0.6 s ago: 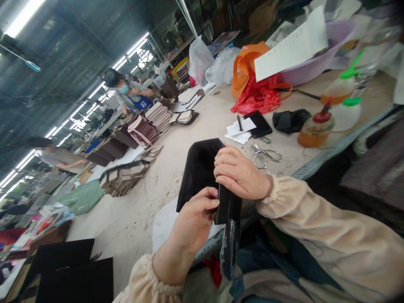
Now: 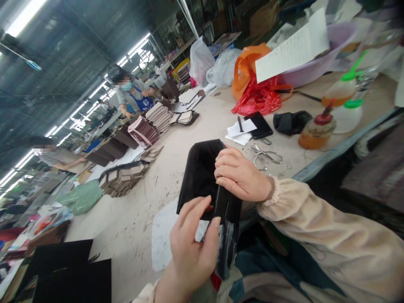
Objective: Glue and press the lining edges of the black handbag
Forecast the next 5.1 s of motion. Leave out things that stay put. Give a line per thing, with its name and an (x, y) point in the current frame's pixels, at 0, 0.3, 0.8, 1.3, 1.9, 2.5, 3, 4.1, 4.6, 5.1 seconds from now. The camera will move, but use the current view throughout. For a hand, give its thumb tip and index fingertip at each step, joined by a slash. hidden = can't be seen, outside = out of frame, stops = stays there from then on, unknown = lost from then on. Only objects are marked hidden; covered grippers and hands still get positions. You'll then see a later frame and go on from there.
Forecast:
left hand: (215, 221)/(214, 200) (211, 224)/(220, 203) (210, 217)/(220, 195) (210, 219)/(219, 207) (212, 213)/(215, 195) (210, 218)/(214, 210) (210, 217)/(213, 213) (196, 217)/(199, 214) (204, 207)/(202, 200) (204, 201)/(207, 202)
right hand: (218, 181)/(217, 181) (217, 180)/(216, 181) (215, 180)/(215, 180) (214, 183)/(215, 181) (215, 181)/(215, 180) (215, 181)/(215, 180) (215, 182)/(216, 180) (214, 182)/(214, 180) (209, 181)/(211, 179) (210, 182)/(213, 180)

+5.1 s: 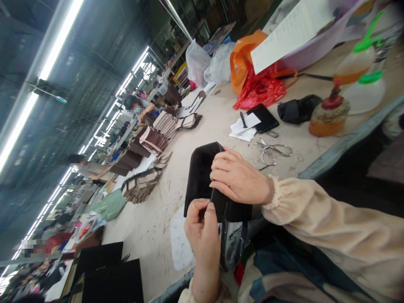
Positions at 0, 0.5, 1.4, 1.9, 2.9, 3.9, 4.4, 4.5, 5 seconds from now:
left hand: (209, 204)/(211, 205) (211, 210)/(213, 205) (217, 205)/(220, 204) (222, 208)/(221, 202) (221, 205)/(222, 205) (215, 211)/(226, 204) (216, 210)/(227, 208) (216, 209)/(226, 209) (214, 205)/(218, 208)
right hand: (211, 186)/(216, 183) (213, 185)/(216, 183) (221, 184)/(220, 184) (220, 184)/(219, 184) (220, 184)/(218, 184) stops

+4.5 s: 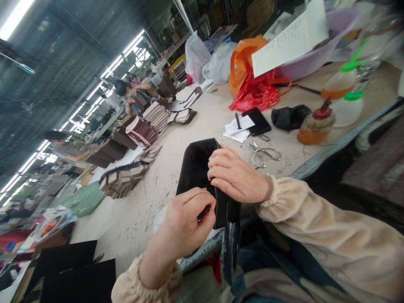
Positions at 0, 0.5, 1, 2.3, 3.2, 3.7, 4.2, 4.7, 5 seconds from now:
black handbag: (210, 183) (209, 184) (210, 185) (206, 188) (225, 189) (226, 189) (224, 187) (223, 184) (218, 185)
left hand: (208, 208)/(218, 208) (207, 203)/(210, 207) (210, 203)/(209, 209) (232, 218)/(228, 198) (259, 227)/(253, 203) (257, 224)/(251, 201) (254, 224)/(245, 201) (252, 222)/(247, 199) (251, 223)/(242, 200)
right hand: (213, 183)/(210, 182) (211, 183)/(210, 181) (210, 184)/(208, 181) (225, 184)/(217, 172) (252, 207)/(248, 172) (247, 194)/(244, 169) (240, 219)/(252, 172) (248, 195)/(249, 168) (242, 216)/(249, 173)

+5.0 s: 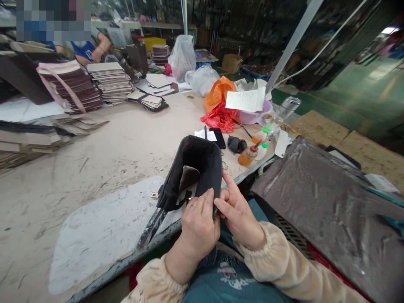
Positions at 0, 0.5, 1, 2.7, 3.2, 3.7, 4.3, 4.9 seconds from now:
black handbag: (193, 178) (193, 178) (195, 178) (177, 176) (176, 173) (176, 173) (176, 173) (144, 189)
white glue bottle with green cap: (261, 151) (261, 151) (261, 151) (261, 151) hidden hidden (166, 206) (156, 188)
left hand: (216, 208)/(214, 191) (216, 208)/(215, 191) (215, 209)/(216, 192) (191, 210)/(187, 184) (206, 257)/(211, 264) (170, 253)/(183, 245) outside (104, 208)/(123, 208)
right hand: (217, 201)/(222, 172) (214, 205)/(222, 174) (217, 186)/(223, 165) (273, 164)/(283, 157) unknown

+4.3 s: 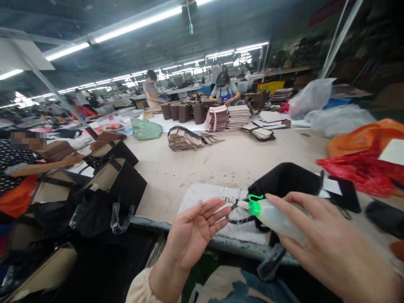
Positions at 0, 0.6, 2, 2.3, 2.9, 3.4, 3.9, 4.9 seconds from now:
black handbag: (285, 192) (253, 194) (290, 194) stops
white glue bottle with green cap: (275, 217) (267, 198) (276, 196) (269, 193) (267, 193) (267, 194) (267, 194) (310, 189)
left hand: (204, 202)/(219, 201) (224, 190)/(230, 198) (216, 182)/(229, 183) (212, 182)/(228, 184) (214, 185)/(227, 187) (213, 186)/(227, 187) (214, 186)/(227, 187) (236, 194)/(255, 196)
right hand: (285, 225)/(267, 197) (264, 204)/(261, 180) (287, 205)/(272, 180) (281, 202)/(263, 180) (276, 201)/(259, 181) (275, 202)/(259, 182) (275, 201)/(258, 182) (300, 195)/(322, 173)

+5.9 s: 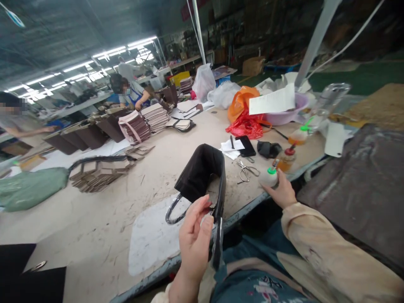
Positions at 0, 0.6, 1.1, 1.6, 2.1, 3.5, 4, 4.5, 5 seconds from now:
black handbag: (202, 178) (206, 182) (209, 180) (205, 176) (206, 176) (212, 175) stops
left hand: (211, 215)/(206, 200) (222, 223)/(218, 199) (208, 219)/(212, 198) (194, 210)/(198, 191) (195, 206)/(197, 187) (203, 201)/(211, 188) (208, 194)/(215, 182) (209, 195)/(215, 185) (205, 202)/(213, 193)
right hand: (263, 184)/(276, 169) (249, 204)/(246, 188) (215, 190)/(207, 188) (201, 177)/(204, 180) (200, 175)/(204, 178) (212, 175)/(213, 178) (213, 175)/(213, 178) stops

